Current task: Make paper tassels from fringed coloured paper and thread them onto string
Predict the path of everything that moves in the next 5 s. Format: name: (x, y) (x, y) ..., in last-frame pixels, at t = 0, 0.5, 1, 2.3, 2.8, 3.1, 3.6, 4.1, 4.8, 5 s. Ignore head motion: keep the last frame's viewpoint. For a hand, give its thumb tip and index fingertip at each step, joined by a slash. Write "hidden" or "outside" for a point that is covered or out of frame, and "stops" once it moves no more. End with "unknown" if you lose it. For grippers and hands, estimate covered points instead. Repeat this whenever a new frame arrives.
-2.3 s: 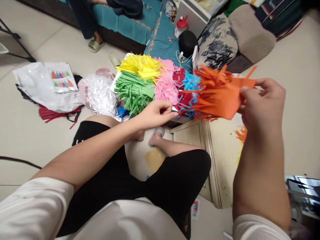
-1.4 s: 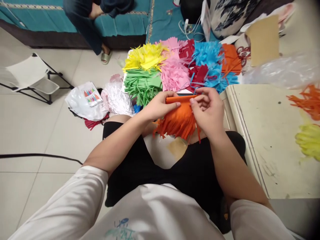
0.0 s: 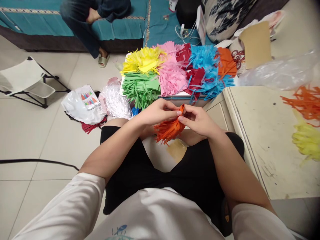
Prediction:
stack of orange fringed paper: (171, 127) (171, 126) (179, 121) (185, 144) (184, 142) stops
left hand: (186, 116)/(182, 118) (186, 116)/(180, 118) (191, 106)/(181, 110) (210, 139)/(189, 131) (212, 140)/(187, 131) (210, 137)/(187, 129) (207, 135)/(185, 127) (206, 134)/(185, 127) (203, 134)/(187, 129) (203, 134)/(186, 129)
right hand: (175, 119)/(182, 120) (174, 119)/(181, 119) (177, 115)/(190, 113) (180, 148)/(202, 136) unknown

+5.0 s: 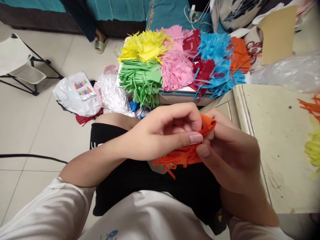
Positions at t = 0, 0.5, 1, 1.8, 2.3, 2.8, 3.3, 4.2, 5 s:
stack of orange fringed paper: (187, 153) (186, 152) (185, 153) (188, 153) (188, 153) (185, 144) (181, 141) (183, 138) (180, 138)
left hand: (225, 156)/(194, 137) (223, 145)/(194, 134) (226, 139)/(193, 135) (223, 143)/(191, 134) (223, 143)/(190, 134) (217, 136)/(188, 129) (202, 126)/(187, 117) (197, 127)/(190, 106) (200, 120)/(186, 119)
right hand: (185, 151)/(207, 154) (185, 151)/(205, 156) (192, 151)/(201, 153) (196, 149)/(203, 153) (197, 148)/(210, 153) (194, 137)/(196, 142) (194, 126)/(192, 129) (194, 127)/(195, 130) (190, 124)/(193, 128)

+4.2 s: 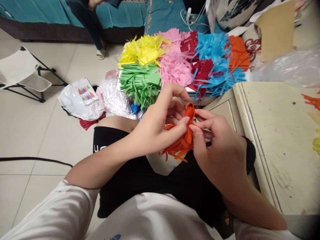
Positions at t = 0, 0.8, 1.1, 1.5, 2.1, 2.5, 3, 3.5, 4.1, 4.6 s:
stack of orange fringed paper: (182, 138) (180, 138) (174, 130) (173, 126) (172, 128) (173, 127) (176, 125) (178, 125) (179, 123) (205, 101)
left hand: (195, 126)/(187, 107) (198, 120)/(184, 119) (182, 113)/(178, 112) (183, 110)/(173, 108) (172, 119)/(179, 115) (173, 120)/(181, 116) (175, 117)/(182, 114) (176, 119)/(187, 111) (173, 116)/(177, 115) (170, 87)/(161, 82)
right hand: (193, 127)/(194, 129) (189, 125)/(193, 128) (182, 117)/(186, 120) (183, 110)/(190, 117) (182, 116)/(182, 113) (180, 118)/(180, 120) (184, 112)/(184, 116) (185, 111)/(186, 117) (187, 107)/(188, 115) (286, 79)/(268, 97)

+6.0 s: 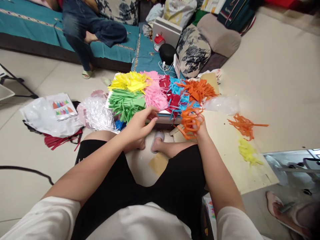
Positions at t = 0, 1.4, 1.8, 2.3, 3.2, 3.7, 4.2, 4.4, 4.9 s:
single orange fringed paper sheet: (191, 121) (164, 132) (166, 137) (161, 139) (164, 138) (159, 137) (156, 131) (159, 135) (164, 143)
left hand: (157, 121)/(159, 115) (163, 122)/(160, 116) (167, 127)/(166, 124) (164, 134)/(162, 133) (161, 136)/(155, 135) (152, 132)/(147, 128) (153, 130)/(146, 125) (152, 129)/(144, 123) (163, 140)/(165, 126)
right hand: (187, 109)/(190, 111) (170, 129)/(172, 121) (172, 131)/(175, 133) (169, 137)/(167, 141) (170, 135)/(167, 138) (193, 129)/(188, 124) (168, 142)/(163, 141) (189, 125)/(185, 126) (164, 138)/(173, 142)

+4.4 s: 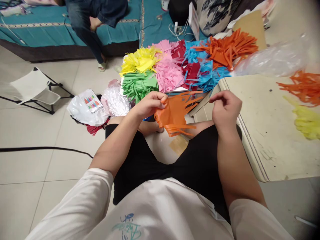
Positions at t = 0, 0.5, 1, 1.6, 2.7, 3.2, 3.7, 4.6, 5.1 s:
single orange fringed paper sheet: (174, 113) (182, 123) (224, 127) (263, 141) (270, 136) (266, 137) (269, 137) (268, 140) (271, 148)
left hand: (165, 108)/(156, 103) (179, 119)/(181, 104) (215, 129)/(207, 120) (258, 133)/(241, 128) (252, 149)/(261, 136) (230, 102)/(225, 98) (288, 166)/(283, 150) (248, 137)/(263, 127) (254, 139)/(248, 140)
right hand: (213, 99)/(207, 100) (181, 117)/(193, 121) (241, 137)/(246, 128) (275, 145)/(282, 157) (282, 150)/(285, 136) (250, 152)/(260, 141) unknown

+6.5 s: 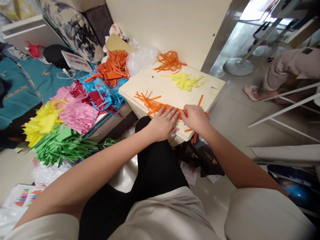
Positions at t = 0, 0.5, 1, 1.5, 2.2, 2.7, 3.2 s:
left hand: (175, 127)/(177, 114) (173, 131)/(171, 110) (162, 119)/(163, 120) (163, 112)/(160, 115) (163, 108)/(161, 112) (164, 113)/(166, 118) (163, 119)/(163, 121)
right hand: (182, 111)/(183, 115) (177, 117)/(176, 109) (174, 125)/(174, 122) (178, 116)/(179, 121) (179, 110)/(184, 115) (185, 110)/(184, 110) (175, 126)/(173, 119)

